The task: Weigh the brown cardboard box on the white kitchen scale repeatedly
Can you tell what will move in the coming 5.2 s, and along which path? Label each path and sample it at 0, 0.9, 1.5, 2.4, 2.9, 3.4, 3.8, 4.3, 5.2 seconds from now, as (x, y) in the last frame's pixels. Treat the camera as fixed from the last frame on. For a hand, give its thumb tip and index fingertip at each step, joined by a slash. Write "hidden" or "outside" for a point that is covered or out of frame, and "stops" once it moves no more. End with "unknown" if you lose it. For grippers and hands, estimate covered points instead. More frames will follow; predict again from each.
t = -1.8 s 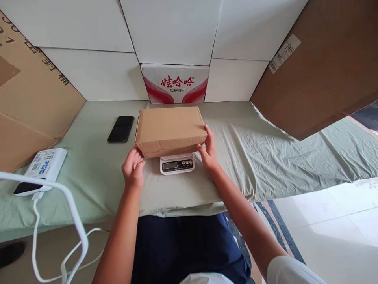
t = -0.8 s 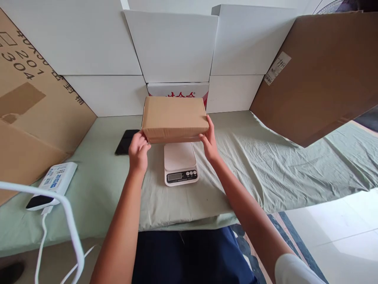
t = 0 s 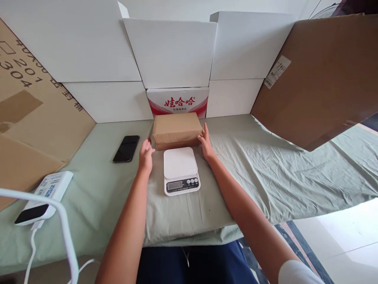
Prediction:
small brown cardboard box: (177, 130) (180, 146) (177, 149) (177, 148) (176, 125) (177, 130) (176, 130) (176, 130) (177, 148)
left hand: (155, 149)/(152, 136) (154, 184)/(150, 165) (152, 184)/(146, 165) (151, 183)/(146, 164) (156, 148)/(153, 137) unknown
right hand: (198, 135)/(202, 123) (208, 166)/(212, 144) (206, 165)/(209, 144) (208, 165)/(210, 144) (200, 134)/(201, 118) (201, 135)/(204, 122) (211, 133)/(215, 123) (198, 139)/(199, 125) (205, 165)/(211, 142)

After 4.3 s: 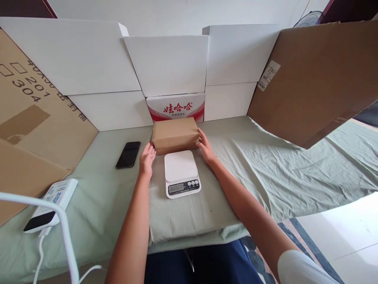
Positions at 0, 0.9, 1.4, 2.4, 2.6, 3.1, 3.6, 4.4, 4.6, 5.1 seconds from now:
small brown cardboard box: (175, 135) (177, 152) (177, 154) (178, 154) (178, 154) (178, 154) (178, 154) (175, 132) stops
left hand: (154, 152)/(151, 140) (153, 188)/(146, 169) (153, 188)/(147, 170) (141, 190)/(128, 170) (140, 189)/(129, 169) (145, 184)/(141, 168) (151, 185)/(147, 170) (158, 151)/(159, 141) (159, 152)/(159, 142) (156, 152)/(154, 142)
right hand: (196, 143)/(197, 128) (204, 166)/(209, 145) (204, 168)/(208, 147) (213, 161)/(218, 144) (215, 158)/(218, 146) (211, 159)/(211, 147) (207, 163)/(208, 145) (194, 141)/(198, 127) stops

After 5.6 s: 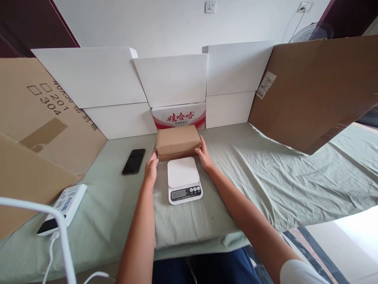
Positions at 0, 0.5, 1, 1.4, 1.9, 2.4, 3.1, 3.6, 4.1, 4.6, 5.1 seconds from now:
small brown cardboard box: (178, 142) (178, 142) (178, 139) (180, 145) (180, 160) stops
left hand: (158, 159)/(157, 149) (162, 159)/(162, 149) (161, 159)/(159, 147) (162, 173)/(156, 157) (159, 193)/(152, 176) stops
right hand: (195, 148)/(200, 135) (192, 150)/(200, 135) (193, 150)/(200, 134) (199, 161)/(207, 141) (201, 174)/(208, 152) (204, 172)/(210, 152) (205, 169)/(210, 151) stops

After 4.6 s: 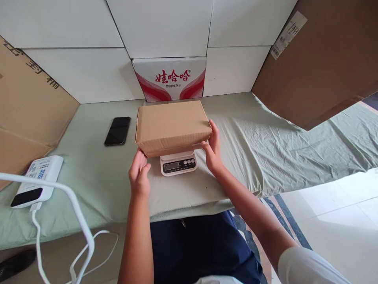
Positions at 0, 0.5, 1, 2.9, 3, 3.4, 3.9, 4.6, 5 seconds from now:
small brown cardboard box: (173, 128) (172, 127) (172, 128) (170, 108) stops
right hand: (203, 141)/(210, 120) (203, 141)/(209, 120) (203, 140)/(208, 119) (189, 118)/(195, 101) stops

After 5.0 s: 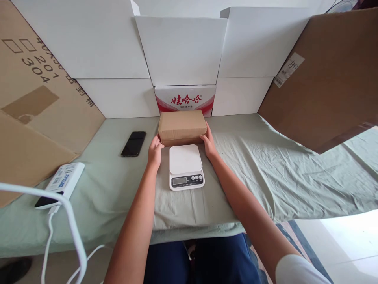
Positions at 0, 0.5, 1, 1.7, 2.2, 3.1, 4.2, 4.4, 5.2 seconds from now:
small brown cardboard box: (182, 128) (182, 128) (183, 127) (182, 128) (184, 128) (186, 144) stops
left hand: (164, 144)/(163, 133) (165, 144)/(164, 133) (164, 145)/(163, 132) (166, 146)/(166, 133) (162, 161)/(155, 143) (156, 172)/(154, 156) (156, 176)/(152, 159) stops
right hand: (201, 136)/(204, 121) (199, 135)/(205, 120) (200, 136)/(206, 122) (199, 136)/(205, 121) (206, 148)/(216, 128) (209, 158)/(217, 139) (211, 158)/(218, 139) stops

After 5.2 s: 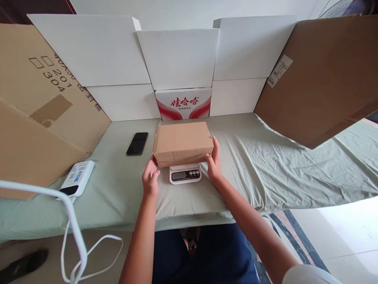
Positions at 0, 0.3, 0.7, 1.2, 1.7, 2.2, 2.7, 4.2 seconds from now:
small brown cardboard box: (183, 144) (183, 144) (183, 143) (183, 116) (182, 127) (183, 128) (183, 128) (186, 142)
left hand: (159, 170)/(154, 155) (160, 170)/(156, 155) (161, 170)/(157, 156) (162, 139)/(162, 130) (164, 143)/(164, 135) (159, 141)/(158, 133) (158, 140)/(161, 134) (164, 172)/(162, 158)
right hand: (206, 153)/(212, 138) (206, 153)/(212, 138) (205, 153)/(210, 137) (205, 126)/(209, 111) (199, 132)/(204, 120) (203, 132)/(208, 122) (199, 132)/(203, 123) (208, 156)/(215, 138)

